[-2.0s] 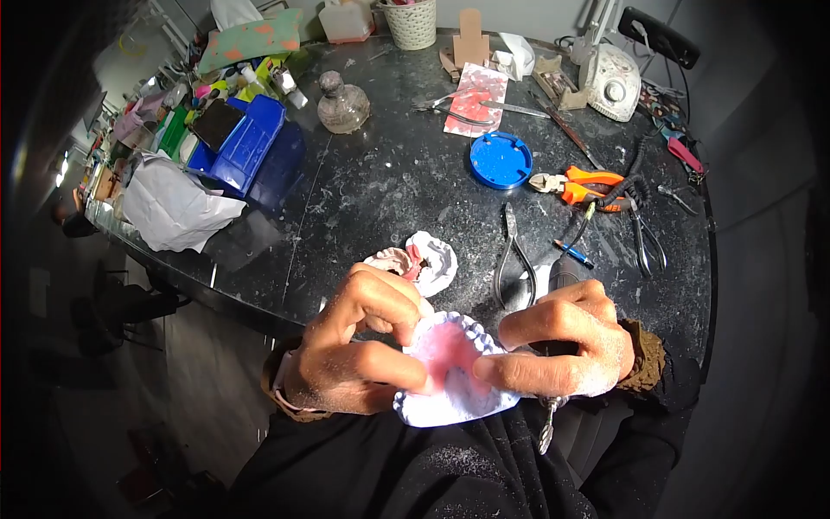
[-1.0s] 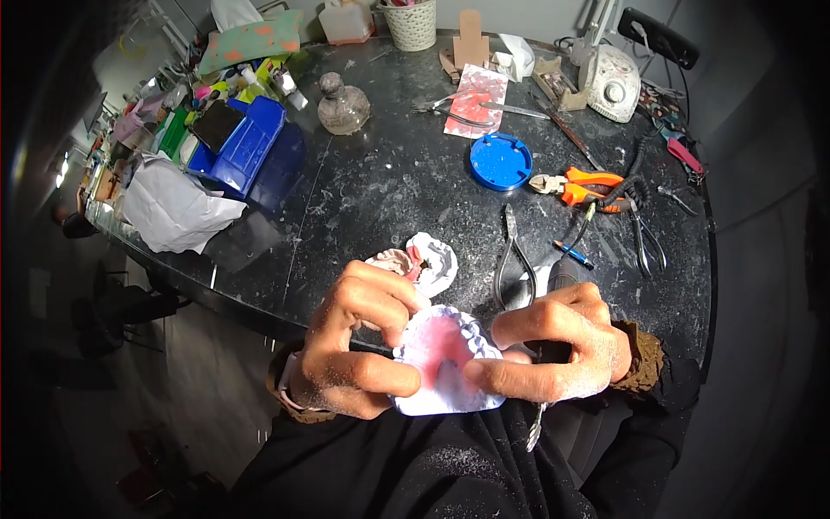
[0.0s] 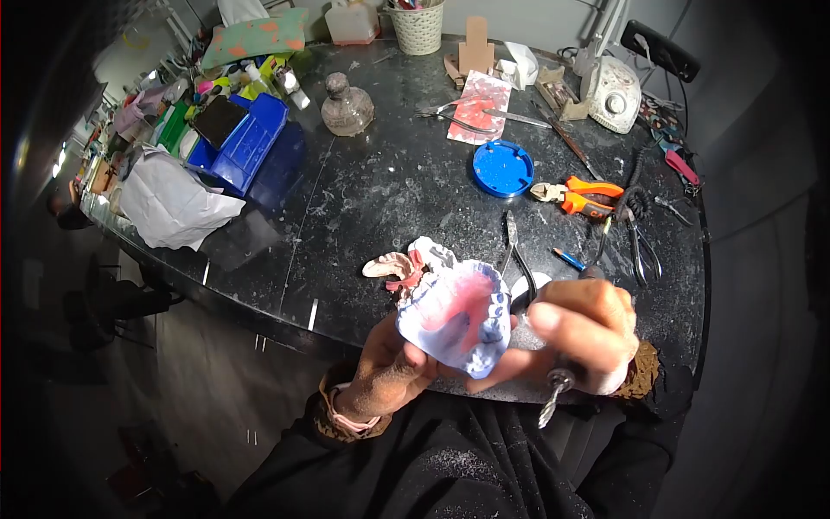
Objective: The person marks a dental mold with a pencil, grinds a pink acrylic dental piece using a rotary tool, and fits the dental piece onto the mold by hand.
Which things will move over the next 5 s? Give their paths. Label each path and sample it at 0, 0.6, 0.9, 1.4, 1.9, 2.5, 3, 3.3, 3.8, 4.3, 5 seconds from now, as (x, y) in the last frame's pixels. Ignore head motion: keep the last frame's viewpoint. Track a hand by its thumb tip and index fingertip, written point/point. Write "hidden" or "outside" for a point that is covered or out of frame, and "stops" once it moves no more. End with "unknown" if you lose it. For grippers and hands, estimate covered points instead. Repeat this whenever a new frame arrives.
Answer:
light blue dental mold: (454, 319) (417, 303) (390, 317) (358, 339) (424, 397) (463, 437) (470, 430) (467, 432) (465, 424) (474, 377) (452, 382)
pink acrylic dental plate: (462, 302) (428, 290) (390, 298) (363, 324) (437, 382) (479, 434) (486, 428) (484, 430) (482, 422) (474, 361) (440, 371)
rotary grinding handpiece: (575, 344) (615, 75) (569, 76) (568, 98) (568, 98) hidden hidden hidden hidden hidden hidden
short blue pencil: (569, 259) (569, 259) (569, 259) (569, 259) (587, 282) (502, 386) (505, 388) (506, 388) (513, 371) (588, 327) (526, 407)
left hand: (413, 353)/(456, 279) (389, 346)/(397, 269) (357, 355)/(372, 278) (303, 364)/(363, 293) (360, 428)/(430, 343) (418, 424)/(498, 399) (412, 411)/(508, 370) (429, 410)/(500, 383) (423, 412)/(496, 385) (445, 425)/(446, 322) (461, 440)/(428, 365)
right hand: (489, 367)/(518, 307) (603, 83)/(619, 69) (550, 77)/(562, 57) (579, 194)/(581, 186) (589, 286)/(588, 273) (509, 424)/(497, 390) (502, 430)/(496, 393) (505, 430)/(499, 393) (512, 397)/(499, 369) (590, 362)/(599, 308) (460, 431)/(476, 419)

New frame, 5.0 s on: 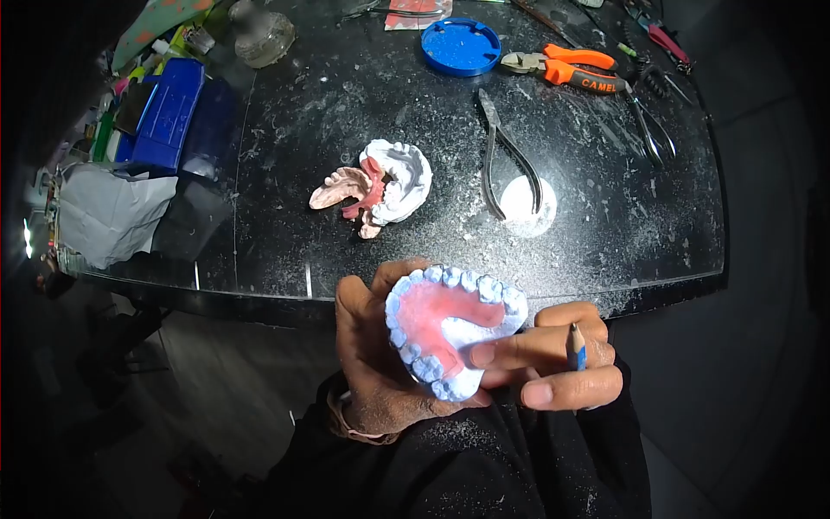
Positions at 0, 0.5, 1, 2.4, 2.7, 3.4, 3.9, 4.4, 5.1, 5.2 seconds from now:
light blue dental mold: (454, 330) (463, 337) (480, 336) (448, 329) (447, 345) (444, 298) (453, 305) (462, 342) (455, 416) (452, 415)
pink acrylic dental plate: (433, 317) (439, 332) (462, 356) (462, 343) (471, 343) (434, 319) (440, 326) (451, 364) (440, 414) (436, 412)
short blue pencil: (577, 350) (601, 360) (595, 355) (558, 356) (526, 364) (607, 235) (569, 159) stops
left hand: (486, 409)/(413, 312) (448, 441)/(391, 323) (479, 422)/(409, 287) (472, 356)/(383, 293) (459, 338)/(367, 346) (487, 362)/(379, 286) (486, 360)/(383, 291) (494, 407)/(403, 312) (444, 469)/(427, 359) (440, 465)/(427, 350)
right hand: (483, 398)/(504, 384) (489, 380)/(541, 391) (503, 376)/(522, 381) (544, 381)/(561, 342) (513, 385)/(530, 351) (594, 231)/(602, 205) (572, 253)/(594, 213) (483, 389)/(499, 352) (463, 456)/(488, 436) (456, 454)/(483, 434)

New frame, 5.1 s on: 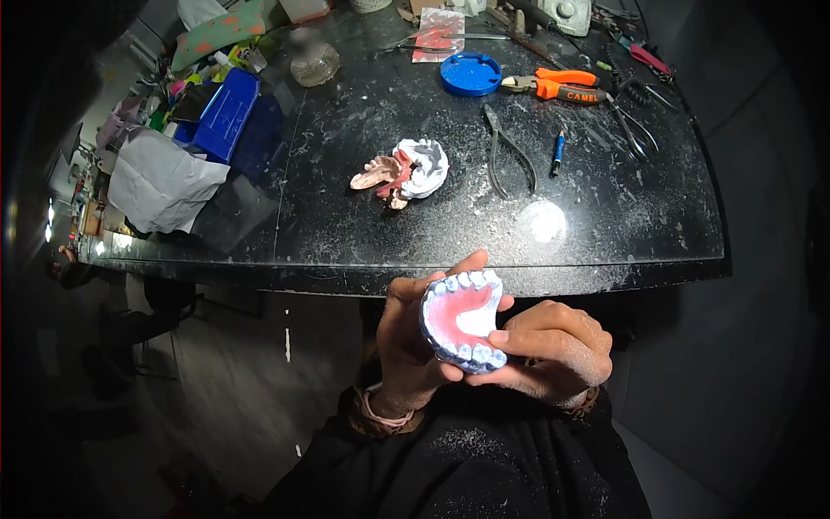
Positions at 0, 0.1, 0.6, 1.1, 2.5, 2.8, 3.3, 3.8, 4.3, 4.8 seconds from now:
light blue dental mold: (463, 320) (461, 322) (454, 317) (451, 359) (465, 400) (464, 384) (451, 347) (453, 387) (456, 393) (456, 377)
pink acrylic dental plate: (450, 318) (447, 319) (461, 300) hidden hidden hidden hidden hidden hidden hidden
left hand: (452, 377)/(440, 271) (449, 371)/(440, 269) (472, 369)/(437, 280) (468, 381)/(437, 334) (458, 419)/(466, 375) (464, 403)/(459, 365) (472, 371)/(447, 327) (464, 411)/(443, 373) (464, 409)/(446, 377) (472, 400)/(448, 364)
right hand: (471, 378)/(493, 338) (465, 377)/(489, 339) (476, 360)/(476, 312) (470, 382)/(470, 347) (473, 393)/(484, 377) (474, 387)/(483, 370) (482, 356)/(483, 323) (464, 403)/(461, 369) (464, 408)/(462, 376) (475, 390)/(463, 359)

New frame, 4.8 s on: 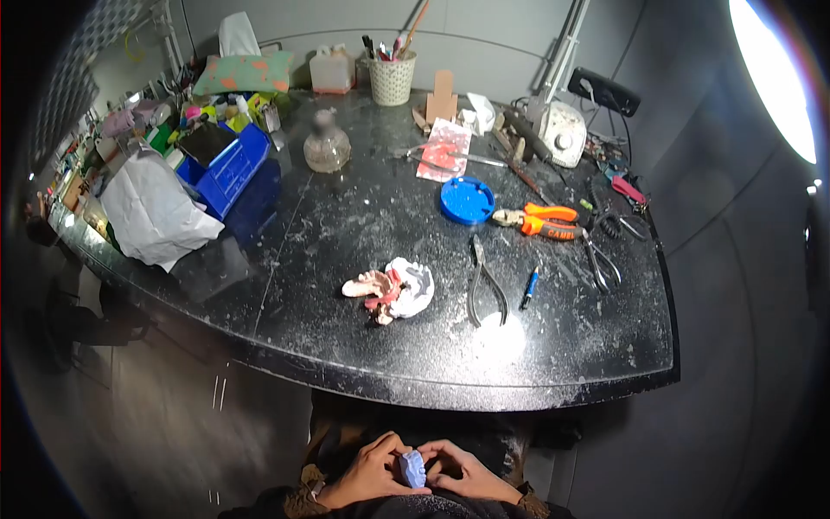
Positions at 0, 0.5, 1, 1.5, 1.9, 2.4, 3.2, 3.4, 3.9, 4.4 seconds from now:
light blue dental mold: (412, 468) (424, 481) (419, 455) (413, 463) (414, 474) (415, 474) (422, 474) (423, 472) (409, 457) (332, 322)
pink acrylic dental plate: hidden hidden hidden hidden hidden hidden hidden hidden (437, 453) (510, 402)
left hand: (426, 489)/(406, 457) (427, 494)/(418, 465) (435, 471)/(413, 442) (430, 481)/(400, 452) (428, 490)/(402, 460) (424, 495)/(407, 462) (429, 486)/(413, 461) (432, 482)/(415, 458) (417, 474)/(405, 444) (354, 350)/(305, 308)
right hand: (430, 481)/(420, 453) (426, 484)/(430, 471) (434, 461)/(431, 432) (432, 473)/(418, 438) (431, 481)/(421, 446) (428, 488)/(426, 441) (414, 483)/(425, 443) (425, 477)/(434, 438) (439, 461)/(434, 437) (516, 409)/(520, 407)

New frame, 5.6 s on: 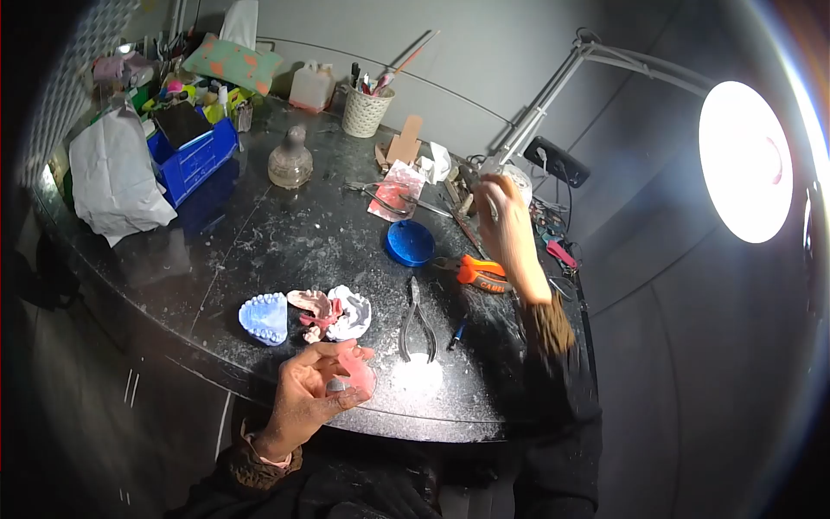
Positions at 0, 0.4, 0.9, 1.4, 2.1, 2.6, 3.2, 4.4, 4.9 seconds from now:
pink acrylic dental plate: (357, 372) (358, 381) (359, 381) (363, 371) (349, 349) (341, 376) (412, 394) (431, 392) (430, 393)
rotary grinding handpiece: hidden (477, 191) (547, 285) (579, 304) (573, 335) (576, 329) (528, 309) (469, 373) (472, 367)
left hand: (367, 399)/(354, 346) (364, 405)/(358, 352) (367, 395)/(349, 342) (367, 384)/(360, 339) (348, 366)/(348, 329) (348, 372)/(345, 338) (425, 416)/(406, 370) (444, 415)/(433, 374) (440, 414)/(433, 375)
right hand: (482, 196)/(481, 187) (467, 178)/(472, 169) (529, 280)/(546, 260) (569, 296)/(587, 291) (567, 333)/(577, 326) (565, 323)/(580, 316) (512, 313)/(520, 294) (435, 402)/(464, 371) (431, 402)/(461, 371)

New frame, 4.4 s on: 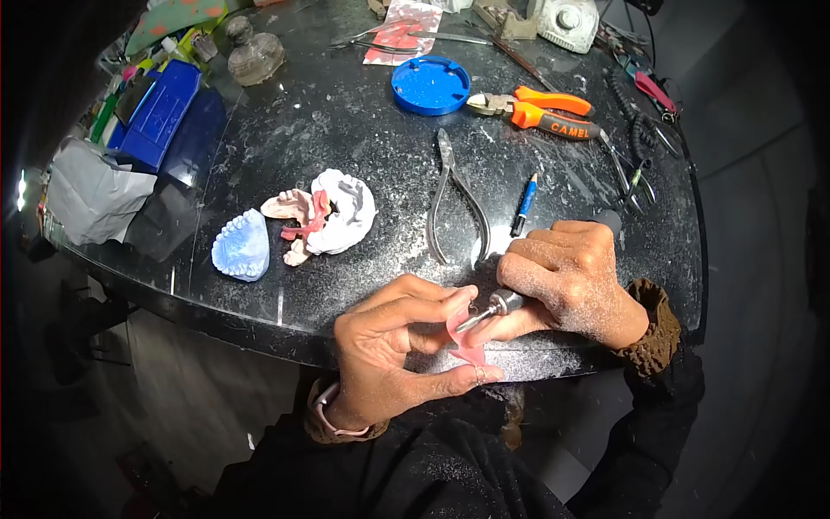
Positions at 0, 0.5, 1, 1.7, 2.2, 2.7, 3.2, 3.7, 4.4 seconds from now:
left hand: (484, 373)/(468, 299) (479, 369)/(468, 300) (481, 377)/(466, 311) (477, 384)/(463, 309) (479, 378)/(462, 307) (478, 375)/(462, 306) (475, 379)/(462, 310) (478, 386)/(462, 320) (475, 385)/(463, 321)

